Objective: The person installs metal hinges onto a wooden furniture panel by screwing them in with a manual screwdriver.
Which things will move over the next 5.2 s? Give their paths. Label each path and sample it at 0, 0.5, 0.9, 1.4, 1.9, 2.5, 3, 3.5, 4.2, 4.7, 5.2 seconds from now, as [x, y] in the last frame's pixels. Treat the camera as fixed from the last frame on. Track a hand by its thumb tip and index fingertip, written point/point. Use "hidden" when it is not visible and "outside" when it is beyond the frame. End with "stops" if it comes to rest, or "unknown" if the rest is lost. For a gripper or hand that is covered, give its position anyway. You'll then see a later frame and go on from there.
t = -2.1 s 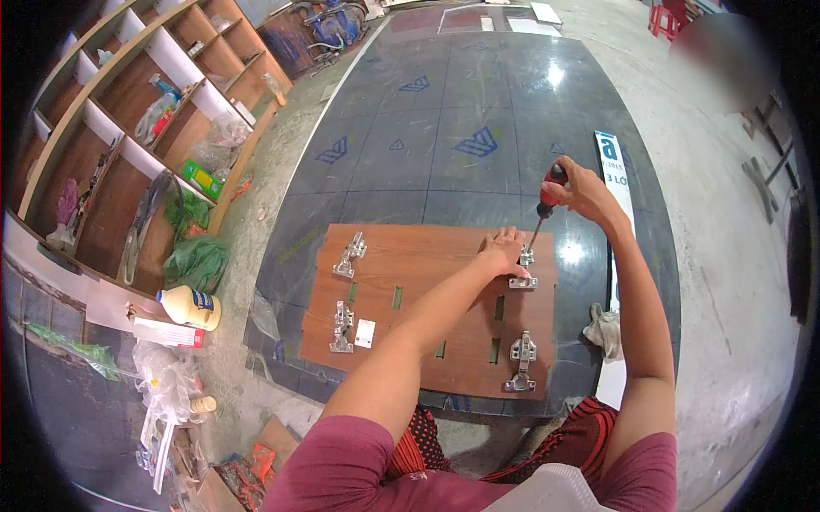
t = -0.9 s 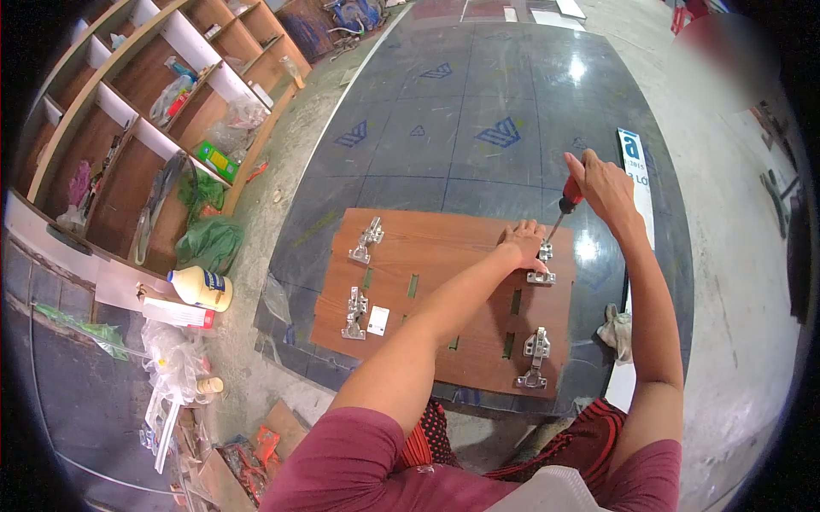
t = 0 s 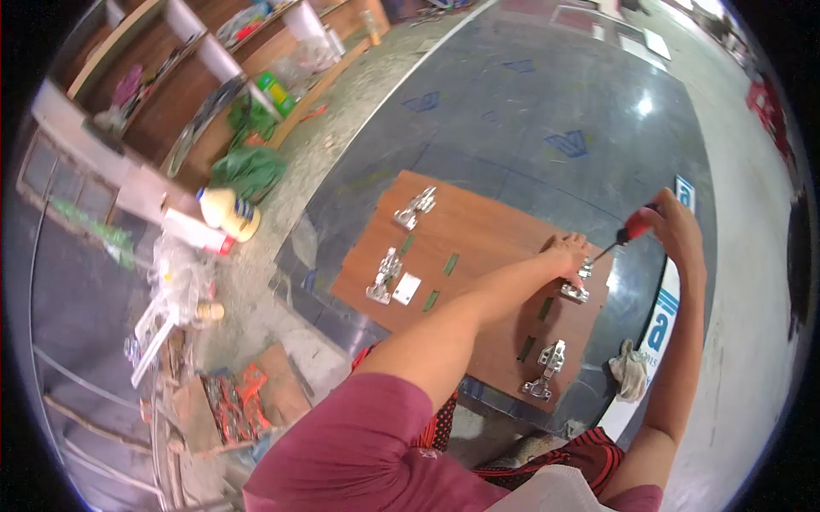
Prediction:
red and black handled screwdriver: [623, 236] [627, 236] [626, 234] [614, 241] [642, 240] [669, 274] [657, 277] [650, 276] [644, 284] [647, 280] [626, 289]
left hand: [578, 289]/[586, 248] [578, 292]/[585, 255] [579, 291]/[587, 242] [578, 290]/[588, 243] [579, 290]/[589, 244] [572, 251]/[568, 209] [491, 193]/[491, 189] [492, 206]/[482, 199] stops
right hand: [648, 209]/[657, 207] [641, 207]/[650, 211] [641, 204]/[650, 208] [623, 219]/[623, 212] [653, 204]/[666, 215] [693, 278]/[679, 292] [677, 280]/[667, 290] [671, 289]/[663, 295] [660, 295]/[657, 299] [664, 295]/[657, 308] [629, 312]/[628, 323]

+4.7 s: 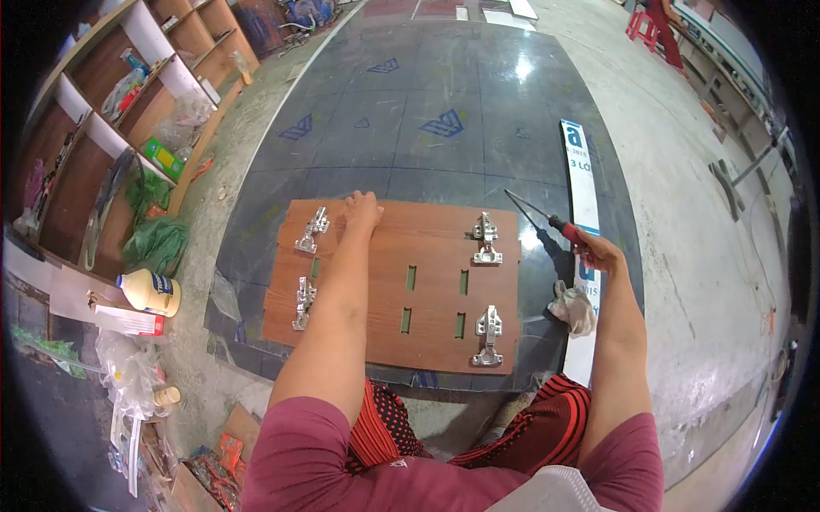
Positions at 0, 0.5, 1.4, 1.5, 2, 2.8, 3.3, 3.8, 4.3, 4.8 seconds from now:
red and black handled screwdriver: [555, 221] [537, 236] [525, 236] [525, 235] [527, 234] [523, 235] [523, 233] [522, 247] [520, 275] [499, 286]
left hand: [379, 210]/[369, 199] [381, 211]/[370, 200] [389, 193]/[387, 182] [385, 195]/[382, 187] [374, 208]/[377, 205] [304, 187]/[298, 190] [286, 231]/[269, 233] [295, 203]/[292, 197] [471, 360]/[486, 345] [474, 363]/[492, 351]
right hand: [577, 228]/[575, 243] [548, 256]/[551, 266] [523, 249]/[544, 259] [521, 248]/[542, 260] [528, 224]/[534, 225] [497, 166]/[500, 171] [520, 254]/[541, 252] [552, 155]/[563, 141] [563, 270]/[566, 238] [538, 295]/[548, 270]

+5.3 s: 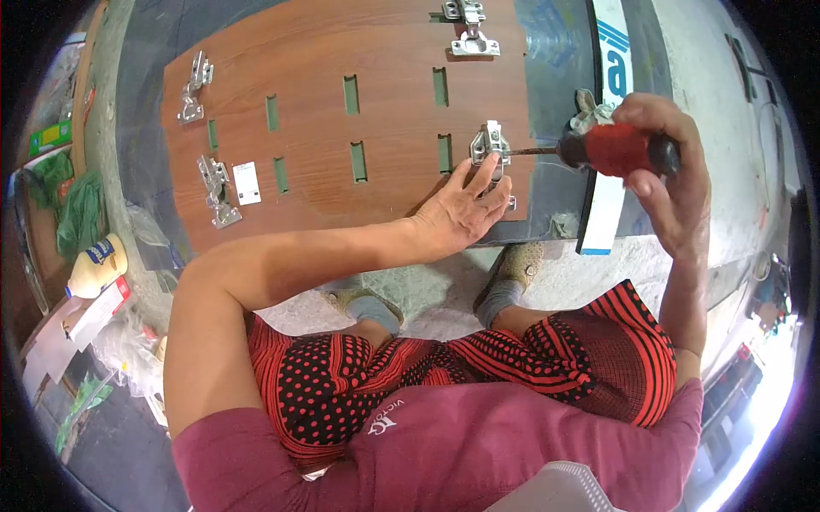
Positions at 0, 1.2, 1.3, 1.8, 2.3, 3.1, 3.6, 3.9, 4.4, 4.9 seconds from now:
red and black handled screwdriver: [574, 150] [578, 130] [581, 122] [568, 131] [575, 135] [543, 147] [541, 158] [544, 172] [570, 162] [567, 146]
right hand: [614, 180]/[634, 115] [626, 217]/[633, 125] [634, 204]/[641, 113] [611, 187]/[617, 107] [611, 196]/[616, 122] [560, 202]/[585, 137] [560, 216]/[573, 149] [566, 249]/[558, 176] [568, 237]/[568, 152] [578, 231]/[575, 128]

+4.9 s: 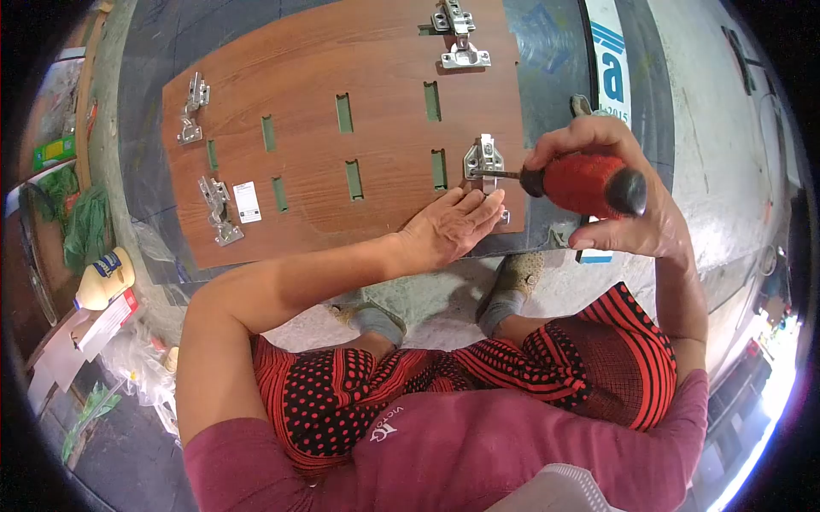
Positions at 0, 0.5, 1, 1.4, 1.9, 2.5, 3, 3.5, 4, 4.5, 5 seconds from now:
red and black handled screwdriver: [536, 179] [602, 164] [561, 170] [561, 187] [557, 186] [563, 180] [541, 183] [536, 185] [591, 159] [567, 144] [604, 151]
right hand: [563, 252]/[558, 147] [624, 180]/[661, 108] [579, 203]/[594, 134] [576, 238]/[585, 163] [575, 230]/[579, 134] [582, 216]/[593, 159] [553, 220]/[584, 157] [561, 245]/[561, 169] [607, 175]/[635, 115] [588, 164]/[596, 102] [613, 172]/[632, 105]

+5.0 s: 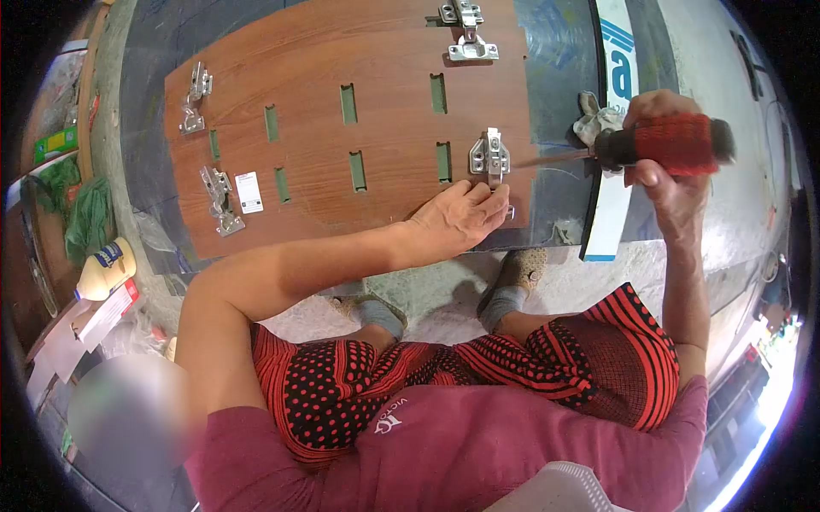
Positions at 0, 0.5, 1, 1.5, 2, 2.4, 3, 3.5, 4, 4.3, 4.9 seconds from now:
red and black handled screwdriver: [614, 150] [554, 157] [548, 175] [554, 171] [540, 182] [553, 184] [548, 186] [555, 199] [577, 167] [576, 154] [585, 174]
right hand: [622, 171]/[643, 104] [568, 201]/[582, 118] [577, 249]/[568, 146] [583, 238]/[586, 126] [585, 274]/[588, 171] [600, 247]/[590, 167] [598, 273]/[600, 179] [565, 273]/[556, 216] [590, 186]/[603, 131] [597, 170]/[603, 111] [590, 213]/[596, 143]

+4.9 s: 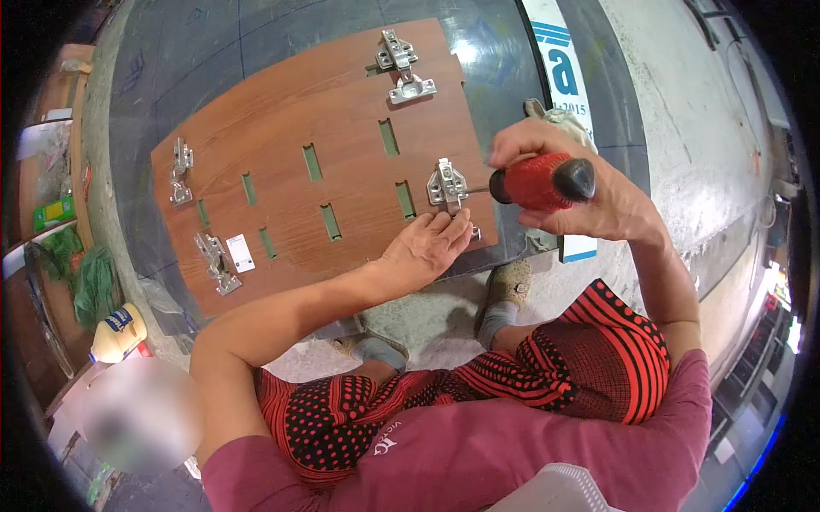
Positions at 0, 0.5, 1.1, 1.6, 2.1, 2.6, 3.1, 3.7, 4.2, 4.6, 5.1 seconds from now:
red and black handled screwdriver: [502, 186] [501, 180] [496, 188] [491, 181] [474, 197] [482, 202] [529, 168] [536, 111] [524, 64] [460, 23] [449, 25]
left hand: [450, 248]/[468, 223] [448, 249]/[466, 226] [449, 248]/[463, 226] [447, 248]/[466, 225] [449, 247]/[465, 225] [452, 250]/[468, 226] [451, 257]/[461, 235] [374, 42]/[354, 26] [414, 58]/[383, 39] [411, 63]/[371, 54] [415, 64]/[368, 53]
right hand: [517, 220]/[506, 155] [533, 203]/[516, 123] [520, 216]/[518, 141] [504, 205]/[522, 129] [502, 224]/[489, 138] [506, 241]/[488, 182] [558, 192]/[547, 118] [546, 133]/[555, 73] [532, 67]/[543, 28] [458, 20]/outside [446, 23]/outside

